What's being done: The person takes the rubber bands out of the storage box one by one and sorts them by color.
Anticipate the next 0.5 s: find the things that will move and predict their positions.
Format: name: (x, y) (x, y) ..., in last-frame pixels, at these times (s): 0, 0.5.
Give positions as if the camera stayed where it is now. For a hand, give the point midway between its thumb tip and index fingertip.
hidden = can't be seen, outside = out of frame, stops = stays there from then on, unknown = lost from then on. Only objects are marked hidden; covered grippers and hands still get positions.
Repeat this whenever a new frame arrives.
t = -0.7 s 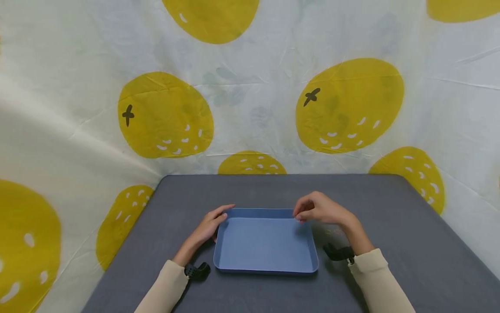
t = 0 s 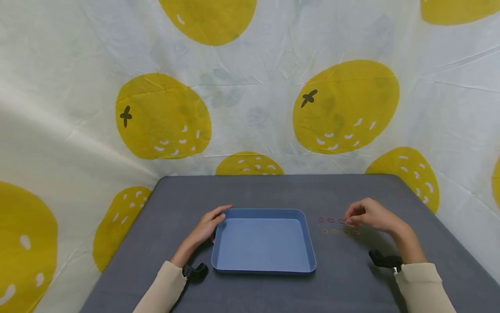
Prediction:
yellow rubber band: (345, 223) (367, 233)
right hand: (352, 223) (373, 234)

